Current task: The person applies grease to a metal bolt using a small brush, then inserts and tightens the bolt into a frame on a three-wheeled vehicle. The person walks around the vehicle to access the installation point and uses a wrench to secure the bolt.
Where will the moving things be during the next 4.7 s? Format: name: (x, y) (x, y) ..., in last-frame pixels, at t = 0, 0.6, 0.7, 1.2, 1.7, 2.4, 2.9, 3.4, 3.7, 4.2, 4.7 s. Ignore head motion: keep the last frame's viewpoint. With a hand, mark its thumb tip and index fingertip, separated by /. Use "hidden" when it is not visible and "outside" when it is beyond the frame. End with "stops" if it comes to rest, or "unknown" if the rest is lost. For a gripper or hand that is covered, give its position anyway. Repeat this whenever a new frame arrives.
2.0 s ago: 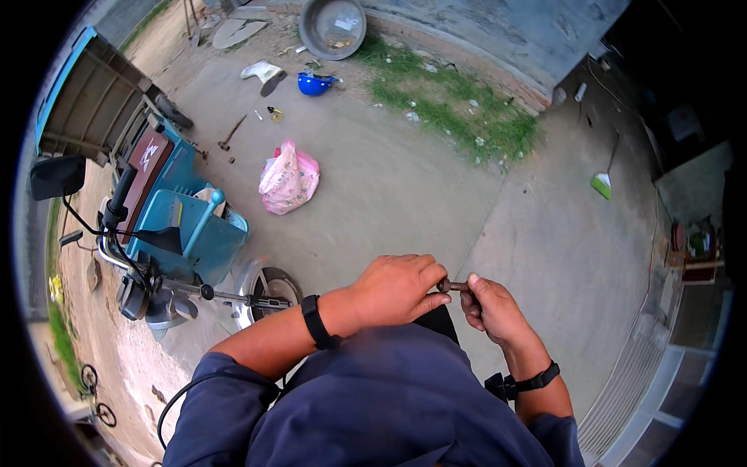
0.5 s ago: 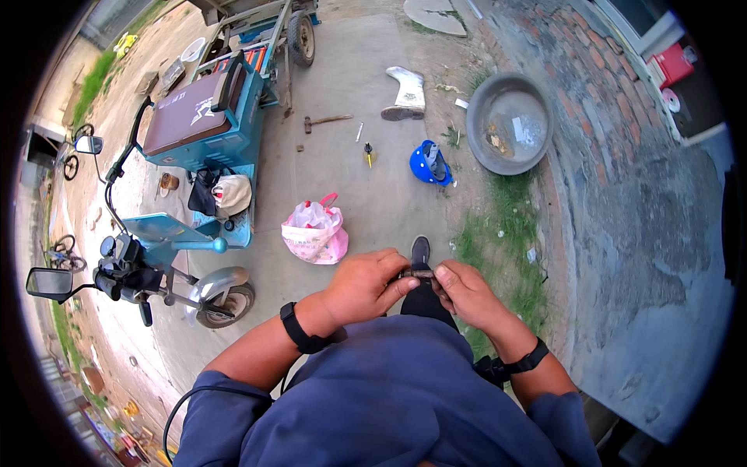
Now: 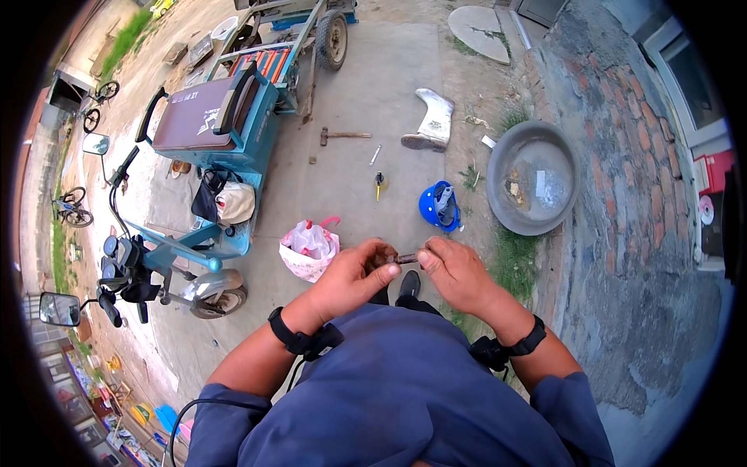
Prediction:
rusty metal bolt: (407, 258) (370, 113) (367, 97) (376, 26) outside outside (317, 2) (329, 41) (331, 69) (323, 82) (319, 85)
small dark hex nut: hidden hidden hidden hidden hidden hidden (315, 4) (328, 43) (326, 55) (322, 72) (319, 88)
left hand: (398, 264)/(393, 262) (359, 114)/(355, 119) (356, 96)/(353, 104) (371, 22)/(363, 28) outside outside outside/(317, 5) (328, 39)/(329, 45) (330, 68)/(332, 74) (323, 83)/(325, 87) (322, 85)/(319, 89)
right hand: (421, 256)/(431, 263) (379, 104)/(390, 123) (376, 88)/(387, 103) (383, 24)/(388, 32) outside outside (313, 0)/(325, 0) (325, 39)/(335, 37) (328, 67)/(337, 65) (320, 79)/(328, 79) (314, 82)/(323, 82)

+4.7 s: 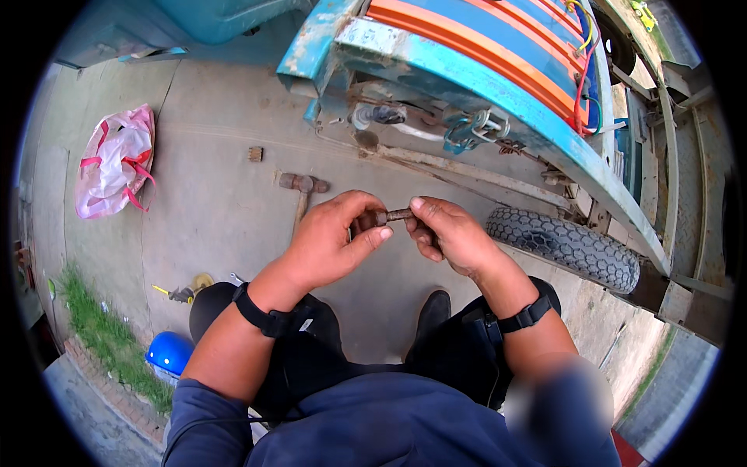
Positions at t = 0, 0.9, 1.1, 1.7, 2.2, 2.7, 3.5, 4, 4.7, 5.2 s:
rusty metal bolt: (398, 215) (383, 195) (381, 197) (378, 196) (375, 195) (375, 194) (380, 194) (378, 193) (373, 197) (373, 199)
small dark hex nut: (381, 217) (363, 197) (363, 197) (364, 198) hidden hidden (364, 194) (364, 194) hidden hidden
left hand: (387, 232)/(380, 213) (369, 207)/(365, 193) (367, 198)/(363, 201) (367, 197)/(362, 201) (360, 197)/(357, 196) (358, 188)/(360, 196) (359, 182)/(361, 195) (359, 185)/(361, 196) (352, 187)/(354, 208) (353, 196)/(354, 205)
right hand: (417, 198)/(412, 228) (402, 183)/(399, 208) (399, 186)/(396, 210) (396, 188)/(394, 209) (394, 188)/(394, 206) (393, 187)/(394, 204) (395, 193)/(395, 198) (394, 194)/(396, 199) stops

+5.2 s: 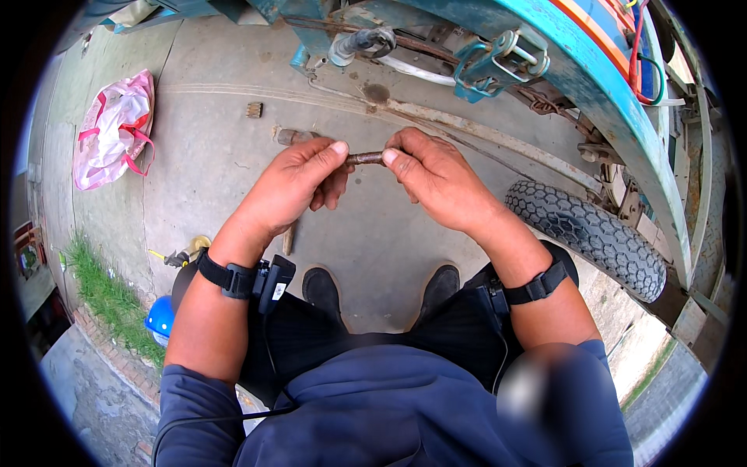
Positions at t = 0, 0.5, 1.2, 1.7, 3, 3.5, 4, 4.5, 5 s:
rusty metal bolt: (370, 158) (371, 156) (373, 153) (392, 152) (403, 155) (383, 150) (381, 160) (369, 154) (358, 162)
small dark hex nut: hidden hidden (345, 155) (251, 144) hidden (278, 185) stops
left hand: (345, 154)/(349, 164) (344, 151)/(348, 168) (339, 142)/(344, 166) (261, 154)/(257, 147) (291, 174)/(289, 164) (382, 170)/(391, 168) (384, 168)/(392, 171) (374, 165)/(376, 167) (364, 175)/(364, 175)
right hand: (389, 157)/(392, 161) (391, 156)/(394, 160) (395, 152)/(399, 158) (415, 154)/(418, 159) (419, 172)/(416, 169) (395, 166)/(388, 162) (394, 174)/(389, 166) (430, 150)/(427, 148) (460, 123)/(466, 110)

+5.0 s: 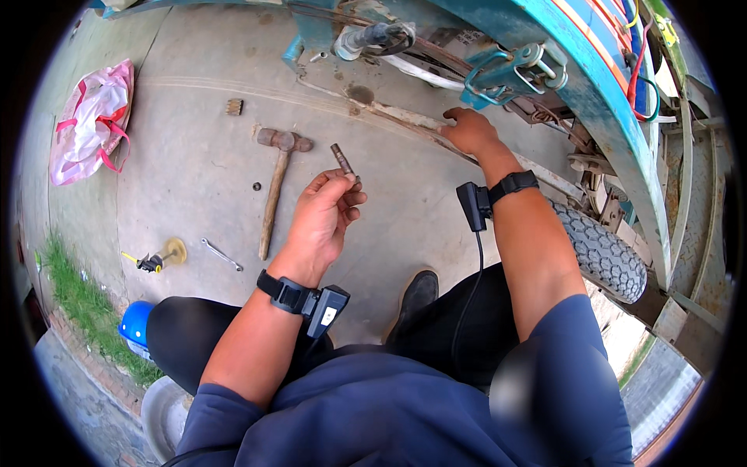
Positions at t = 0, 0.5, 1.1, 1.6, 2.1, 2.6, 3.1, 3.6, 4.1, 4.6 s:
rusty metal bolt: (344, 165) (343, 159) (346, 145) (353, 141) (362, 102) (381, 81) (380, 80) (373, 79) (363, 76) (363, 75)
long rusty leaf spring bar: (481, 137) (481, 126) (481, 111) (480, 102) (481, 103) (484, 102) (489, 112) (485, 100) (485, 100) (484, 108)
left hand: (350, 178)/(350, 178) (350, 171)/(351, 173) (354, 158)/(357, 159) (361, 154)/(363, 156) (366, 120)/(366, 121) (382, 92)/(381, 96) (380, 88)/(381, 90) (371, 90)/(372, 92) (361, 90)/(357, 88) (359, 88)/(355, 88)
right hand: (445, 129)/(451, 117) (452, 130)/(460, 115) (467, 120)/(479, 103) (472, 116)/(487, 102) (474, 119)/(492, 106) (476, 120)/(495, 104) (480, 143)/(500, 127) (494, 102)/(469, 99) stops

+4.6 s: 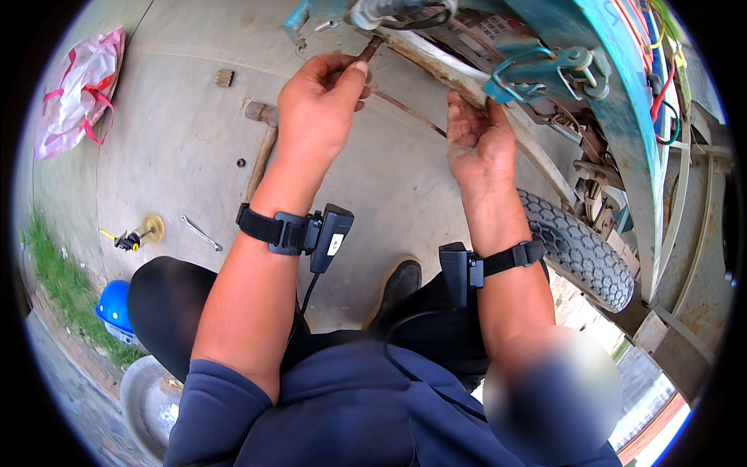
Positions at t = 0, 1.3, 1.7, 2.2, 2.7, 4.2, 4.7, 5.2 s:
long rusty leaf spring bar: (488, 100) (505, 117) (496, 110) (497, 111) (499, 111) (504, 119) stops
left hand: (363, 65)/(357, 65) (346, 70)/(344, 71) (350, 66)/(347, 69) (358, 64)/(353, 64) (358, 62)/(355, 63) (357, 48)/(369, 68) stops

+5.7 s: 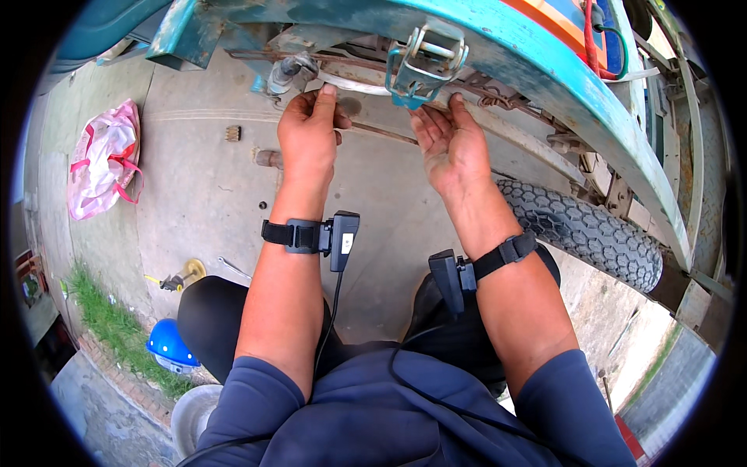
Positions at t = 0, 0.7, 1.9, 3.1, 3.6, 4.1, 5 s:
long rusty leaf spring bar: (482, 117) (481, 115) (475, 112) (478, 114) (479, 115) (478, 114) (451, 105)
left hand: (326, 86)/(335, 100) (322, 86)/(337, 97) (326, 75)/(341, 90) (321, 77)/(340, 89) (321, 80)/(336, 91) (317, 83)/(336, 98) (236, 122)/(251, 128)
right hand: (458, 102)/(436, 100) (458, 100)/(434, 100) (460, 96)/(433, 98) (459, 96)/(437, 98) (461, 95)/(435, 99) (460, 97)/(433, 99) (399, 107)/(376, 124)

